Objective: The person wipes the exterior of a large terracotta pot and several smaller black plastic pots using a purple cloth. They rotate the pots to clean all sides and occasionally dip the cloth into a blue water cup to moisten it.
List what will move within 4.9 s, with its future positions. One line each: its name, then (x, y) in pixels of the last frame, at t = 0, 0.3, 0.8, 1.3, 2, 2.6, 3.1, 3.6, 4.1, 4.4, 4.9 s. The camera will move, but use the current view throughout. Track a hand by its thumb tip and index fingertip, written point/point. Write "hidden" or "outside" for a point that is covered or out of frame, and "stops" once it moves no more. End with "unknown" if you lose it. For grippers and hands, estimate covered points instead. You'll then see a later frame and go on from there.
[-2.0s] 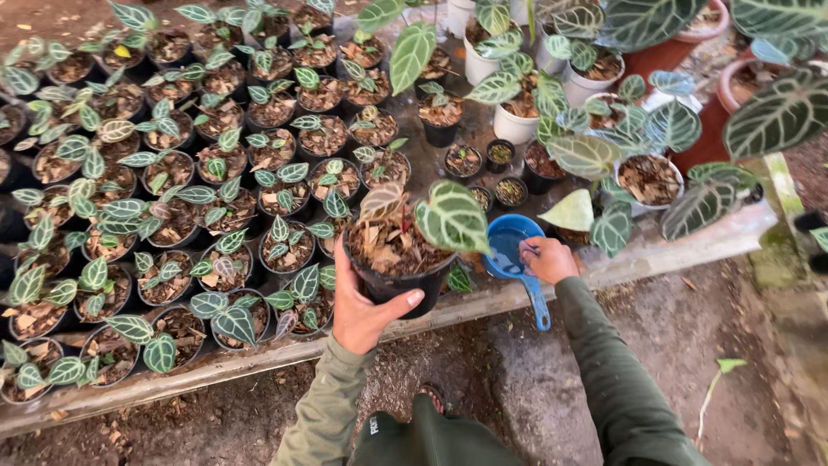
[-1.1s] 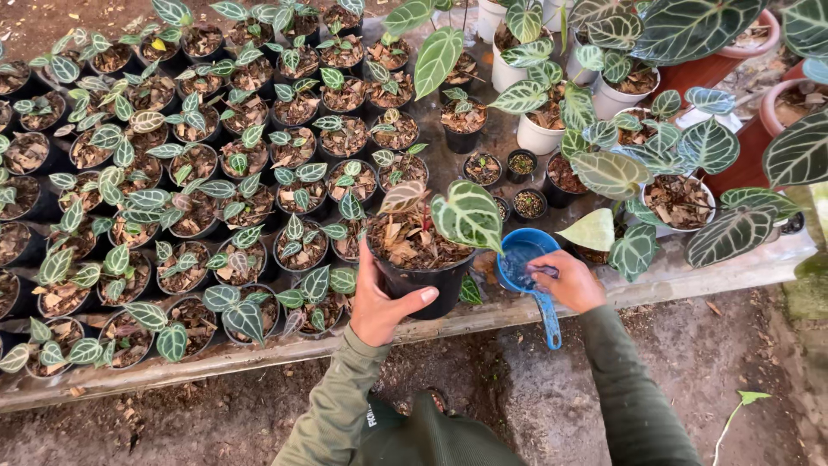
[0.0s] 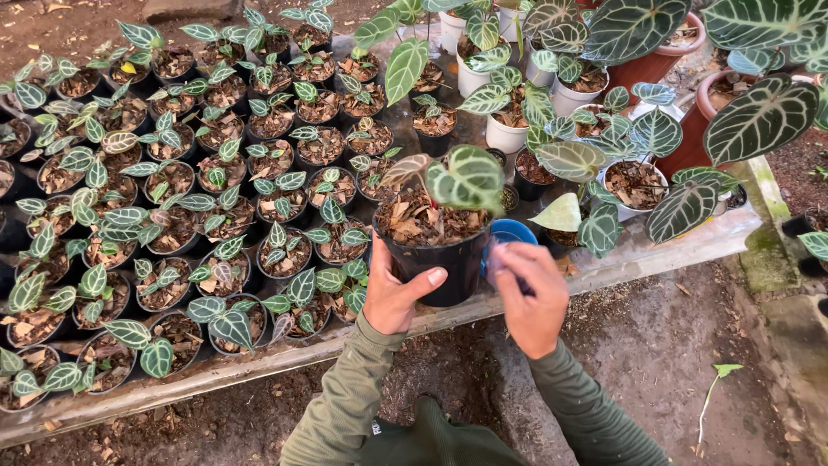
black plastic pot with green and brown leaved plant: (433, 239) (420, 241) (340, 291) (298, 354) (252, 375) (240, 393) (245, 392) (240, 388) (243, 379) (257, 349) (335, 294)
purple cloth: (498, 265) (463, 278) (425, 305) (386, 357) (310, 420) (346, 439) (324, 462) (325, 447) (338, 427) (295, 455) (488, 328)
left hand: (443, 272)/(404, 205) (441, 289)/(376, 213) (352, 347)/(284, 258) (284, 401)/(256, 288) (279, 429)/(188, 339) (254, 441)/(182, 337) (249, 444)/(188, 334) (245, 438)/(174, 335) (231, 432)/(194, 314) (243, 399)/(205, 293) (326, 331)/(282, 246)
right hand: (501, 266)/(501, 250) (466, 280)/(466, 267) (427, 288)/(431, 272) (388, 334)/(395, 309) (310, 419)/(300, 411) (333, 421)/(329, 412) (320, 442)/(309, 434) (312, 432)/(305, 420) (333, 416)/(325, 403) (317, 450)/(294, 442) (476, 329)/(481, 302)

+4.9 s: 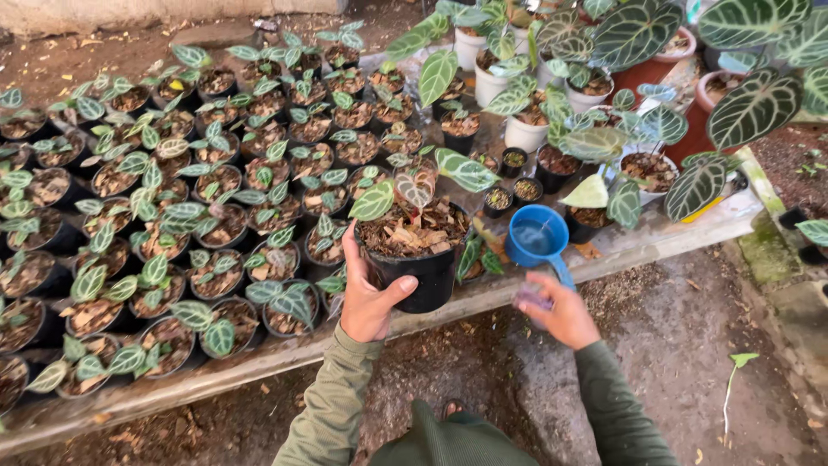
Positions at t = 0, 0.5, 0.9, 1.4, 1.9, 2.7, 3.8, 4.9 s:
black plastic pot with green and brown leaved plant: (414, 249) (476, 237) (468, 247) (467, 247) (486, 247) (500, 258) (458, 240) (439, 240)
purple cloth: (532, 298) (554, 241) (524, 238) (535, 237) (578, 304) (552, 288) (524, 277) (437, 304)
left hand: (412, 277)/(363, 212) (483, 271)/(444, 215) (478, 281)/(441, 231) (475, 279)/(436, 227) (486, 280)/(481, 241) (475, 289)/(482, 213) (451, 279)/(432, 196) (411, 261)/(432, 212)
right hand: (521, 299)/(523, 275) (544, 234)/(541, 225) (516, 229)/(516, 220) (525, 218)/(517, 219) (569, 294)/(562, 290) (553, 280)/(566, 257) (522, 256)/(536, 248) (444, 319)/(443, 307)

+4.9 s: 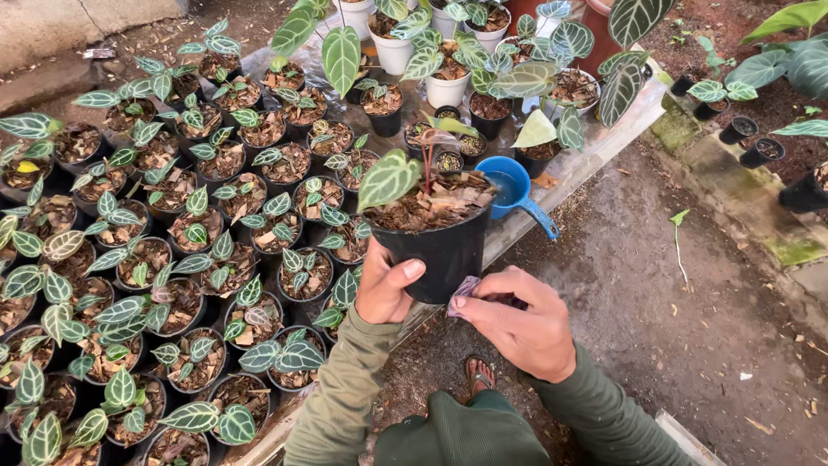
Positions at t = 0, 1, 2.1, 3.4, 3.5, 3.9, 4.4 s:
black plastic pot with green and brown leaved plant: (433, 230) (457, 243) (474, 233) (466, 234) (468, 229) (469, 228) (485, 235)
purple cloth: (464, 296) (542, 260) (536, 263) (528, 248) (506, 251) (540, 251) (554, 241)
left hand: (418, 265)/(411, 204) (455, 282)/(411, 201) (476, 274)/(433, 195) (486, 278)/(420, 195) (490, 279)/(416, 197) (492, 271)/(410, 200) (501, 272)/(445, 203)
right hand: (477, 307)/(473, 297) (520, 260)/(530, 249) (531, 247)/(543, 236) (518, 250)/(526, 241) (490, 266)/(494, 256) (532, 229)/(542, 219) (553, 215)/(564, 203)

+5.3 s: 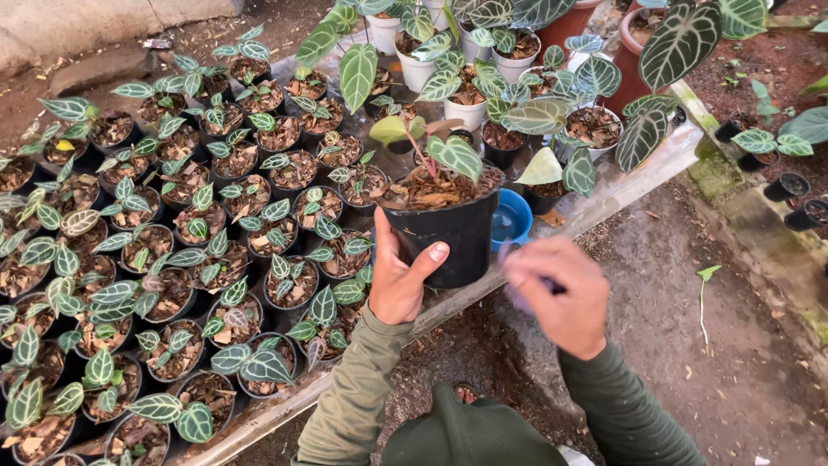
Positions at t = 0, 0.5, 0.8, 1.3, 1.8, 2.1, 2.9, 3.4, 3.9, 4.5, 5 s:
black plastic pot with green and brown leaved plant: (442, 217) (458, 202) (509, 194) (509, 184) (502, 184) (508, 180) (486, 186) (476, 179) (498, 187) (494, 216) (478, 235)
purple cloth: (520, 277) (546, 251) (564, 214) (568, 212) (561, 201) (543, 204) (526, 221) (510, 252) (559, 243) (556, 251) (538, 266)
left hand: (442, 246)/(404, 188) (458, 230)/(413, 169) (482, 227)/(449, 164) (507, 210)/(448, 153) (513, 209)/(441, 163) (524, 213)/(442, 167) (500, 210)/(427, 165) (487, 205)/(415, 160) (512, 220)/(439, 168) (513, 256)/(442, 201) (492, 274)/(432, 227)
right hand: (511, 272)/(512, 261) (534, 240)/(538, 230) (563, 190)/(571, 179) (558, 195)/(566, 186) (558, 175)/(567, 161) (537, 205)/(547, 196) (527, 238)/(527, 226) (517, 272)/(513, 263) (561, 210)/(548, 204) (547, 217)/(531, 221) (520, 236)/(512, 233)

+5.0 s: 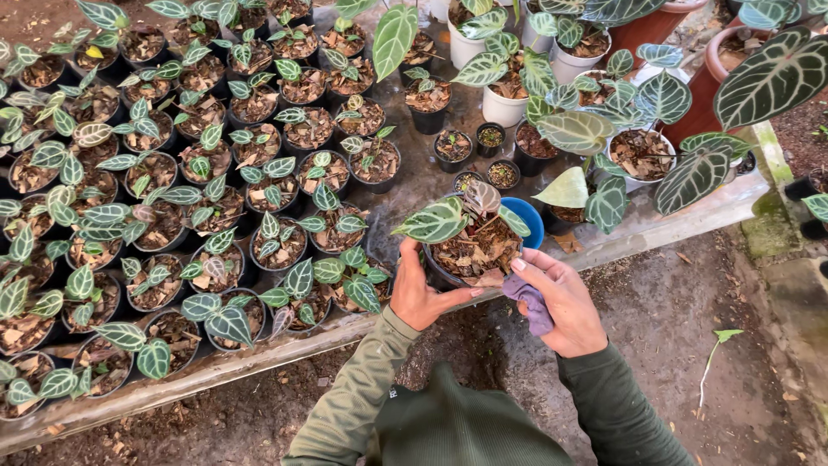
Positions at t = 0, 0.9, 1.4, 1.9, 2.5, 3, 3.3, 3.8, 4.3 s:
black plastic pot with green and brown leaved plant: (474, 249) (423, 287) (409, 320) (432, 248) (411, 172) (396, 193) (394, 201) stops
purple cloth: (529, 299) (479, 349) (461, 380) (484, 304) (464, 201) (439, 212) (437, 217) (433, 219) (449, 210)
left hand: (478, 294)/(427, 228) (369, 351)/(343, 359) (346, 422)/(341, 379) (338, 394)/(336, 368) (364, 301)/(360, 280) (380, 275)/(373, 258) (384, 267)/(375, 251) (386, 263)/(376, 248) (371, 252)/(369, 246)
right hand: (518, 263)/(511, 256) (473, 313)/(470, 302) (459, 342)/(458, 332) (480, 265)/(481, 261) (440, 177)/(439, 178) (415, 192)/(409, 191) (413, 201)/(409, 200) (408, 203)/(408, 203) (432, 195)/(428, 195)

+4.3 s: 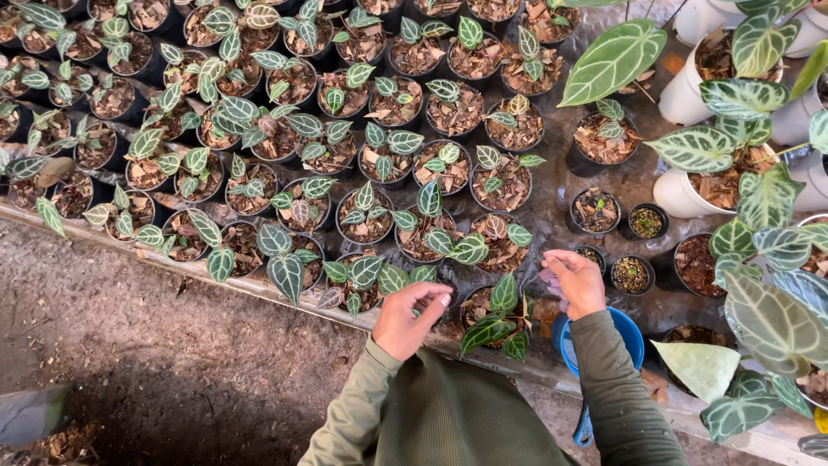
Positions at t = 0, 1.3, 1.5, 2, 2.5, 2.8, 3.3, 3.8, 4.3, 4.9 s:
purple cloth: (552, 281) (462, 304) (456, 313) (454, 323) (451, 337) (450, 341) (449, 341) (486, 390) (513, 444) (536, 455)
black plastic pot with three green veined leaves: (426, 236) (426, 236) (426, 236) (430, 238) (428, 230) (426, 220) (422, 230) (473, 316) (490, 384) (513, 398)
left hand: (446, 301)/(448, 290) (427, 209)/(431, 201) (431, 218)/(434, 210) (430, 223)/(433, 217) (428, 210)/(437, 205) (424, 195)/(430, 193) (414, 200)/(418, 198) (448, 265)/(449, 260) (450, 322)/(453, 313) (427, 351)/(450, 345)
right hand: (545, 254)/(541, 250) (450, 293)/(464, 278) (446, 298)/(458, 287) (446, 306)/(459, 296) (446, 321)/(457, 310) (445, 325)/(453, 316) (453, 315)/(449, 312) (495, 353)/(478, 364) (517, 406)/(504, 420) (552, 422)/(537, 425)

